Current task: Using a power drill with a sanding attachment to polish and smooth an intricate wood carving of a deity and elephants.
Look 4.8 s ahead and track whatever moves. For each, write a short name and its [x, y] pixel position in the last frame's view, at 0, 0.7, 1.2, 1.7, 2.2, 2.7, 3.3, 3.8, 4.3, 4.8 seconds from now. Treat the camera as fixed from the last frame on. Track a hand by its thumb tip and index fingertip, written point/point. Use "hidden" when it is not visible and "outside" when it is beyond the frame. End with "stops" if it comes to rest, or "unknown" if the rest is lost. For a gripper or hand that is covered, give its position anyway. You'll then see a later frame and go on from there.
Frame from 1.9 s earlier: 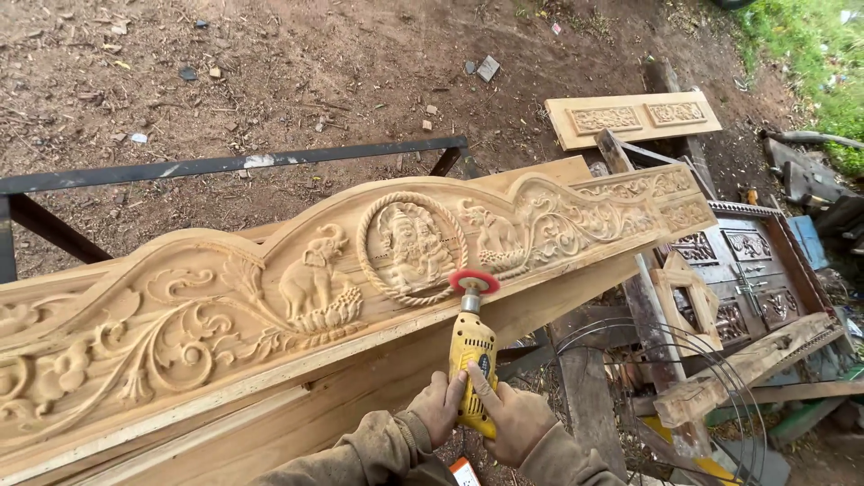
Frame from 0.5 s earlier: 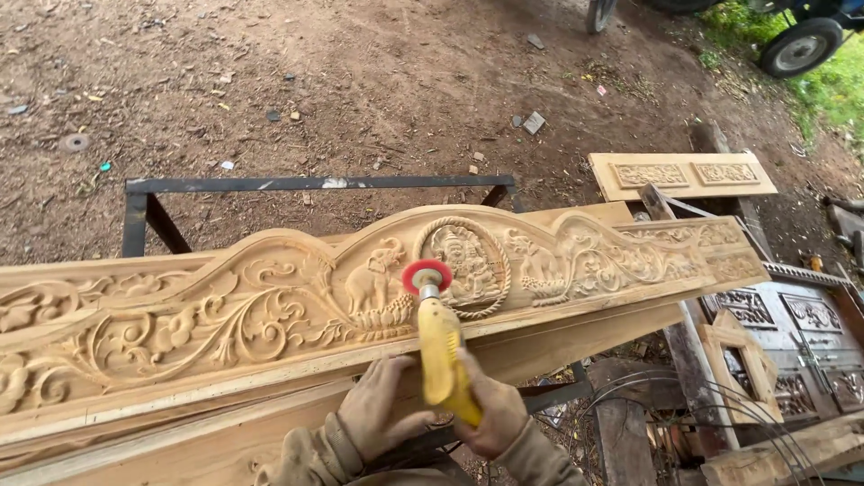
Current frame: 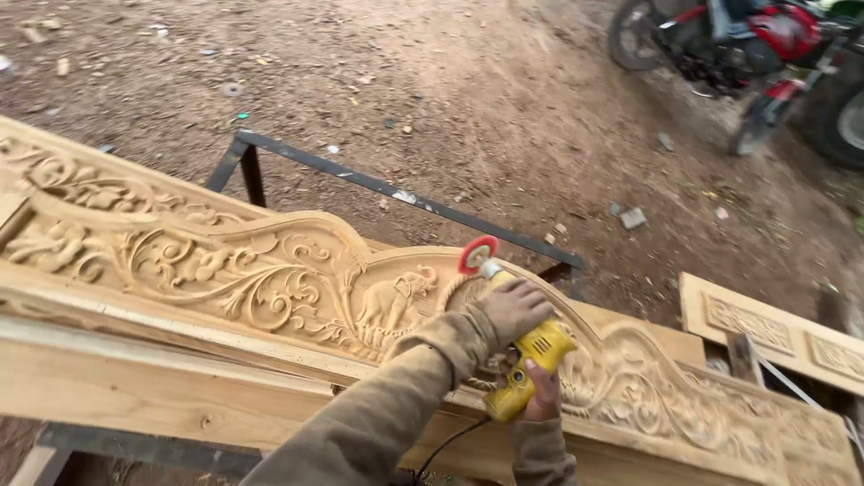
yellow power drill with red sanding wheel: [528, 328] [531, 353] [547, 379] [562, 372] [565, 359] [549, 343] [551, 306] [539, 351] [547, 400] [498, 400]
left hand: [532, 319]/[546, 301] [535, 357]/[540, 336] [554, 394]/[551, 359] [571, 389]/[556, 351] [578, 378]/[549, 338] [566, 372]/[538, 321] [563, 320]/[551, 284] [557, 371]/[559, 340] [565, 424]/[578, 387] [483, 394]/[494, 394]
right hand: [529, 358]/[523, 335] [544, 385]/[530, 378] [578, 404]/[566, 397] [601, 383]/[590, 382] [608, 360]/[596, 359] [589, 345]/[575, 342] [579, 327]/[563, 314] [560, 394]/[545, 370] [574, 444]/[554, 427] [504, 454]/[523, 394]

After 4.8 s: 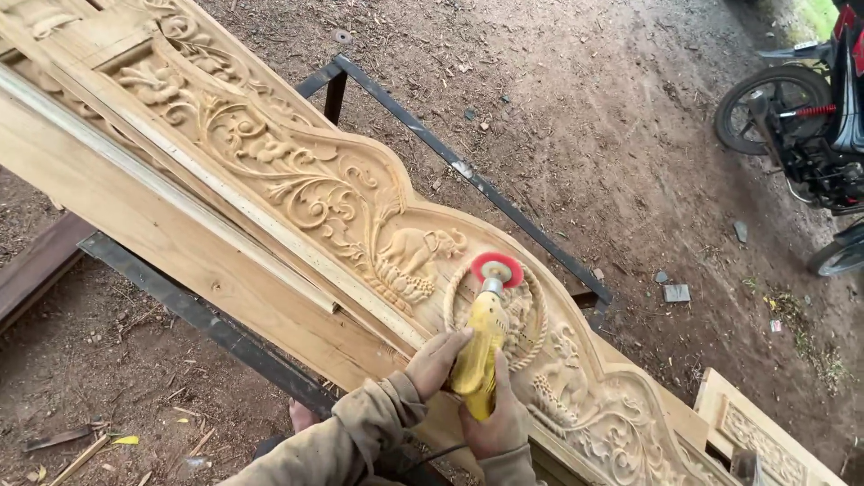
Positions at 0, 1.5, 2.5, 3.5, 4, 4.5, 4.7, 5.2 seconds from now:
yellow power drill with red sanding wheel: [482, 346] [437, 314] [397, 278] [383, 252] [373, 275] [374, 294] [372, 306] [379, 319]
left hand: [470, 334]/[479, 344] [427, 308]/[440, 320] [393, 263]/[394, 289] [380, 241]/[376, 267] [369, 266]/[365, 290] [369, 283]/[364, 308] [368, 294]/[357, 318] [375, 310]/[358, 331]
right hand: [468, 396]/[509, 347] [411, 379]/[434, 323] [337, 314]/[407, 282] [322, 291]/[393, 255] [304, 315]/[382, 284] [306, 340]/[382, 305] [305, 352]/[381, 314] [309, 365]/[385, 327]

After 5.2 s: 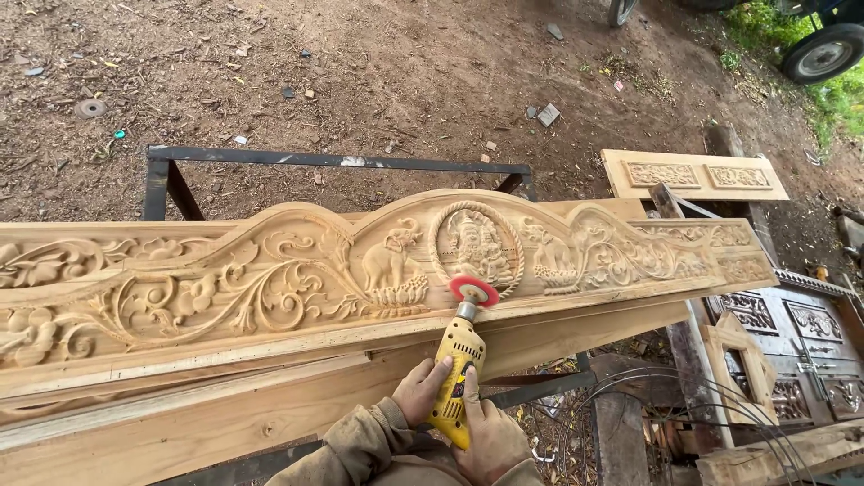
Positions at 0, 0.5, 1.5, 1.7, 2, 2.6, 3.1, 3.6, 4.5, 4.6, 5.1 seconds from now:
yellow power drill with red sanding wheel: [458, 363] [469, 357] [458, 367] [452, 367] [435, 355] [455, 325] [472, 269] [465, 297] [471, 294] [483, 317] [466, 375]
left hand: [447, 359]/[447, 382] [459, 357]/[458, 377] [449, 366]/[439, 382] [440, 364]/[436, 381] [420, 352]/[427, 368] [437, 323]/[450, 332] [452, 268]/[466, 283] [454, 321]/[447, 310] [445, 301]/[455, 303] [491, 354]/[463, 319] [435, 405]/[441, 404]
right hand: [451, 442]/[475, 368] [469, 436]/[488, 362] [445, 444]/[486, 371] [434, 436]/[482, 373] [426, 434]/[466, 361] [454, 398]/[483, 323] [488, 335]/[497, 268] [507, 351]/[487, 295] [502, 357]/[483, 300] [517, 381]/[495, 326] [525, 430]/[495, 387]

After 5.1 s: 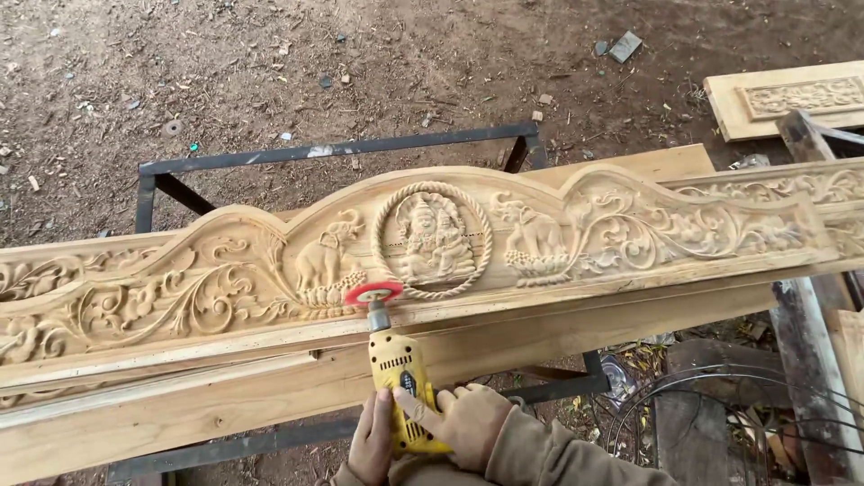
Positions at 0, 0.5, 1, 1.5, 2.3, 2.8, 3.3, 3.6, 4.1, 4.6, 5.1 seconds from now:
yellow power drill with red sanding wheel: [400, 374] [475, 368] [369, 382] [238, 391] [121, 420] [327, 368] [277, 370] [284, 381] [313, 377] [318, 384] [266, 385]
left hand: [380, 401]/[395, 400] [459, 400]/[462, 377] [362, 405]/[368, 382] [239, 422]/[240, 392] [121, 429]/[152, 432] [328, 383]/[338, 356] [267, 371]/[290, 385] [274, 394]/[296, 379] [310, 400]/[312, 367] [296, 417]/[304, 389] [262, 403]/[282, 382]
right hand: [432, 445]/[400, 394] [486, 457]/[471, 385] [362, 472]/[358, 394] [218, 485]/[208, 408] outside/[78, 447] [299, 466]/[313, 377] [254, 466]/[259, 377] [257, 473]/[265, 387] [290, 477]/[289, 390] [319, 480]/[323, 389] [253, 480]/[301, 376]

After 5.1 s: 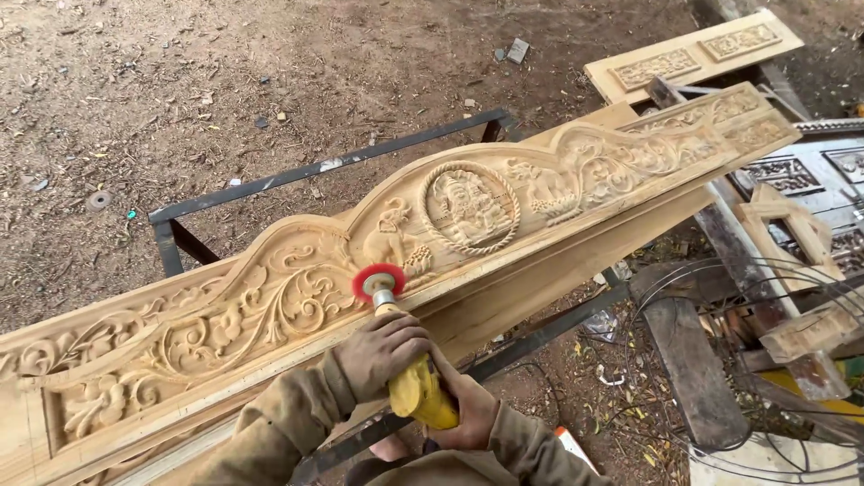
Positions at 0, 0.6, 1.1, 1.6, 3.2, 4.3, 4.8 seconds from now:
yellow power drill with red sanding wheel: [406, 355] [483, 325] [432, 363] [473, 357] [457, 365] [429, 251] [413, 303]
left hand: [407, 373]/[428, 342] [497, 335]/[504, 321] [428, 402]/[459, 365] [460, 377]/[492, 359] [429, 352]/[456, 321] [434, 263]/[442, 235] [432, 292]/[420, 282]
right hand: [430, 438]/[428, 341] [476, 464]/[481, 413] [424, 420]/[434, 392] [450, 397]/[453, 389] [440, 406]/[434, 401] [424, 279]/[423, 283] [425, 341]/[422, 329]

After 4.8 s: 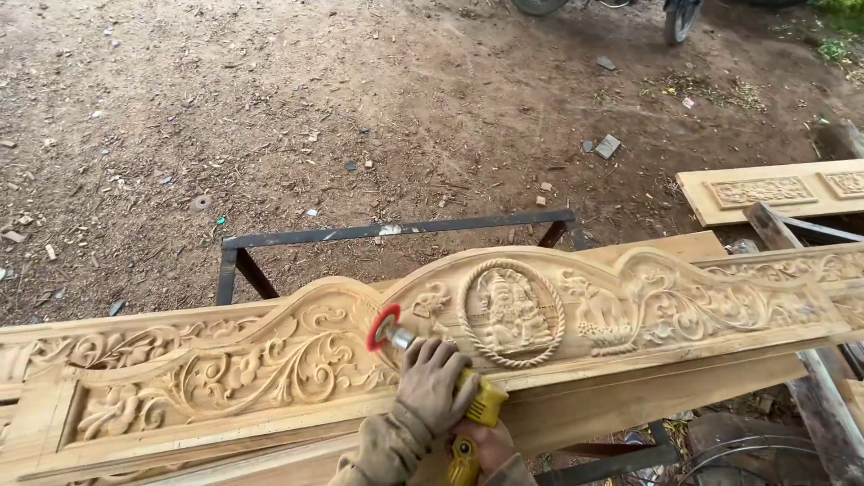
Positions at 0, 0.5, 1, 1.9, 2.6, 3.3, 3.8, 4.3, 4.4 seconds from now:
yellow power drill with red sanding wheel: [452, 378] [464, 335] [466, 336] [399, 316] [425, 367] [396, 318] [410, 314] [424, 315] [425, 316]
left hand: [475, 376]/[465, 361] [480, 321]/[473, 315] [484, 330]/[480, 326] [389, 352]/[394, 339] [410, 402]/[399, 392] [383, 361]/[390, 340] [400, 342]/[390, 351] [422, 346]/[413, 357] [426, 346]/[419, 357]
right hand: [456, 419]/[455, 405] [459, 369]/[461, 361] [453, 369]/[467, 348] [402, 373]/[431, 314] [423, 422]/[452, 370] [392, 379]/[418, 315] [421, 373]/[440, 312] [441, 372]/[448, 309] [449, 373]/[452, 309]

